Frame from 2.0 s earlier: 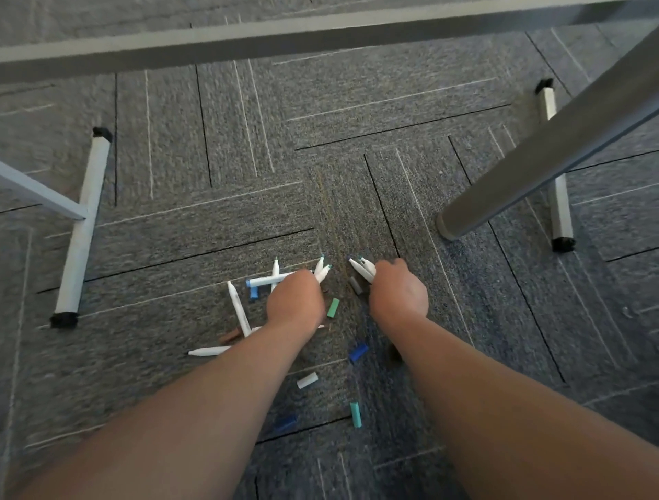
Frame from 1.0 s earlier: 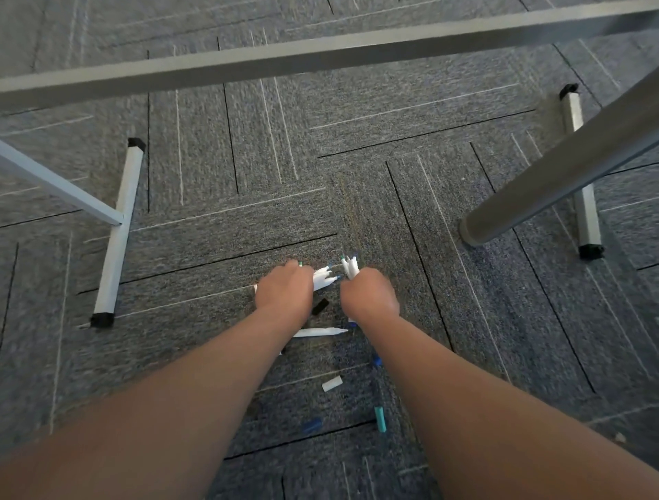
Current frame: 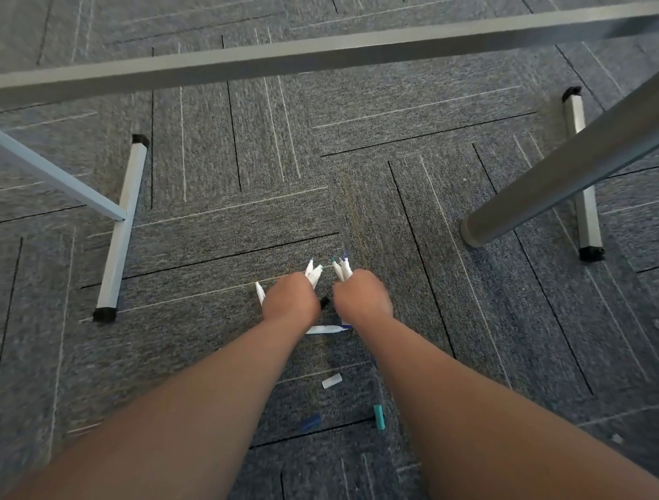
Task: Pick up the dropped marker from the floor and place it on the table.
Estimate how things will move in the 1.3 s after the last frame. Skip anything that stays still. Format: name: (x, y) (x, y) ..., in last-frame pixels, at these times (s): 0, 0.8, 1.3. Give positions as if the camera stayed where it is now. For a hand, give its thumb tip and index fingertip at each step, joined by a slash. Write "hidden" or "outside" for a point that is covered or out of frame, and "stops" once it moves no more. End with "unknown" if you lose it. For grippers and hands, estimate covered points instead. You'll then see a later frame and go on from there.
bunch of white markers: (312, 274) (255, 290) (258, 286)
bunch of white markers: (342, 270) (323, 312) (323, 314)
white marker: (262, 294) (253, 318) hidden
white marker: (323, 330) (296, 330) (316, 333)
left hand: (303, 298)/(304, 301) (254, 308)/(249, 312) (264, 305)/(253, 308)
right hand: (340, 285)/(341, 291) (310, 317)/(315, 334) (311, 325)/(309, 337)

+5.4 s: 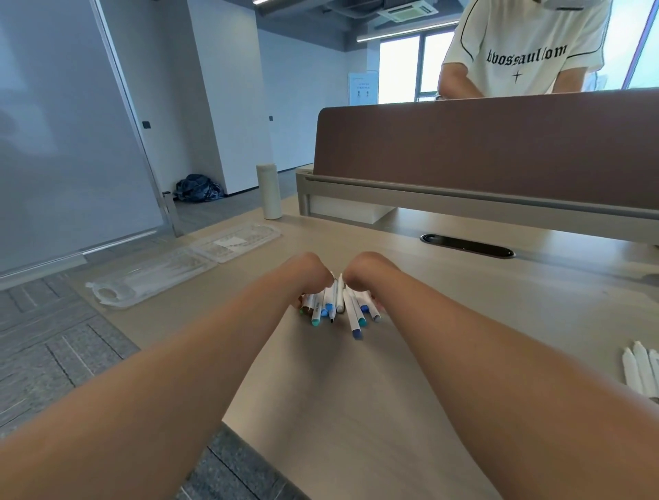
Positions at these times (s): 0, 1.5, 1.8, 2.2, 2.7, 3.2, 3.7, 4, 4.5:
left hand: (328, 281)/(321, 289) outside outside outside outside outside outside outside outside
right hand: (365, 280)/(369, 289) outside outside outside outside outside outside outside outside

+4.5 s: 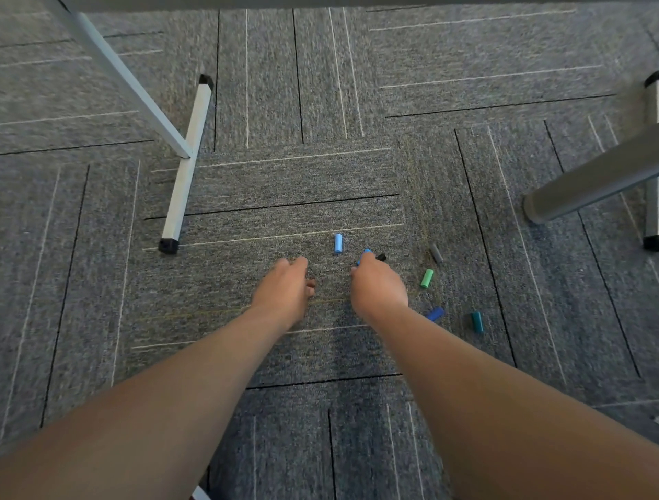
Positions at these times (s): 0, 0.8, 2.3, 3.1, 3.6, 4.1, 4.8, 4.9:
gray marker cap: (437, 254) (437, 254) (437, 254) (437, 254) (437, 254) (429, 249) (418, 240) (416, 239)
left hand: (308, 287)/(304, 276) (331, 237)/(323, 238) (385, 274)/(395, 258) (420, 312)/(434, 297) (422, 259)/(433, 251) (428, 259)/(445, 245) (416, 261)/(429, 265) (420, 238)/(430, 244)
right hand: (364, 276)/(367, 262) (369, 254)/(367, 264) (444, 282)/(447, 291) (487, 325)/(478, 322) (472, 295)/(471, 289) (456, 277)/(460, 275) (455, 259)/(459, 261) (444, 242)/(449, 248)

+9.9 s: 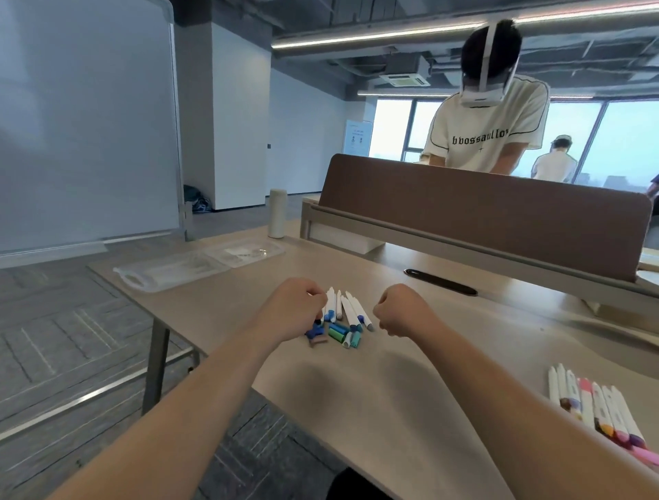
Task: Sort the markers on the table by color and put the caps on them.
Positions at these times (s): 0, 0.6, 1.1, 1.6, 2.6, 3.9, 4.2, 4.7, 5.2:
white marker with gray tip: hidden hidden (351, 307) (340, 307) (339, 305) (336, 320) (341, 317) (374, 305) (384, 323)
gray marker cap: hidden hidden hidden hidden (313, 315) (317, 292) (322, 289) (364, 284) hidden
left hand: (320, 292)/(329, 299) (308, 284)/(318, 285) (307, 302)/(309, 305) (289, 309)/(304, 309) (305, 310)/(304, 309) (316, 289)/(317, 284) (318, 286)/(318, 282) (335, 272)/(337, 260) (334, 282)/(343, 282)
right hand: (379, 317)/(379, 319) (368, 317)/(371, 316) (351, 308)/(355, 315) (336, 305)/(334, 305) (335, 302)/(335, 304) (329, 316)/(332, 322) (329, 304)/(330, 312) (367, 297)/(371, 304) (372, 301)/(372, 302)

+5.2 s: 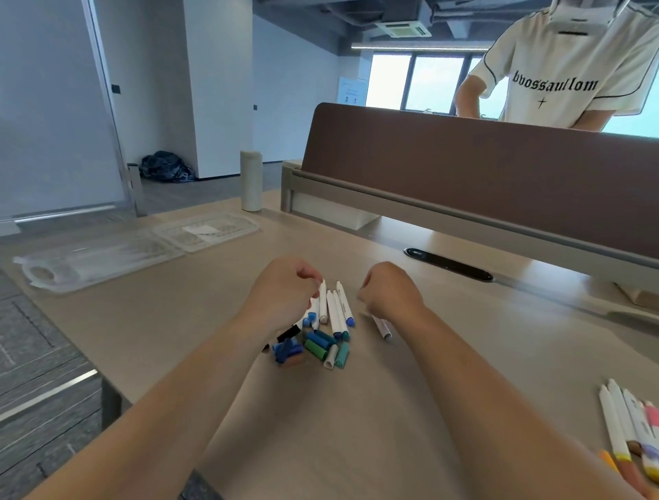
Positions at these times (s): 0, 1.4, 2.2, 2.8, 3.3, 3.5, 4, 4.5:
white marker with gray tip: (380, 325) (389, 337) hidden hidden hidden hidden hidden hidden
white marker with dark blue end: (345, 305) (345, 307) (333, 305) (325, 314) (315, 325) stops
navy marker cap: (282, 352) (282, 352) (282, 352) (265, 311) (261, 315) (262, 347) hidden hidden
left hand: (312, 276)/(325, 277) (312, 331)/(322, 332) (295, 337)/(262, 345) (257, 308)/(267, 312) (253, 314)/(265, 310) (257, 336)/(262, 342) (274, 335)/(279, 338) (283, 346)/(265, 356)
right hand: (365, 296)/(365, 297) (347, 316)/(347, 328) (330, 311)/(336, 322) (325, 317)/(328, 326) (310, 324)/(314, 330) (312, 324)/(317, 333) stops

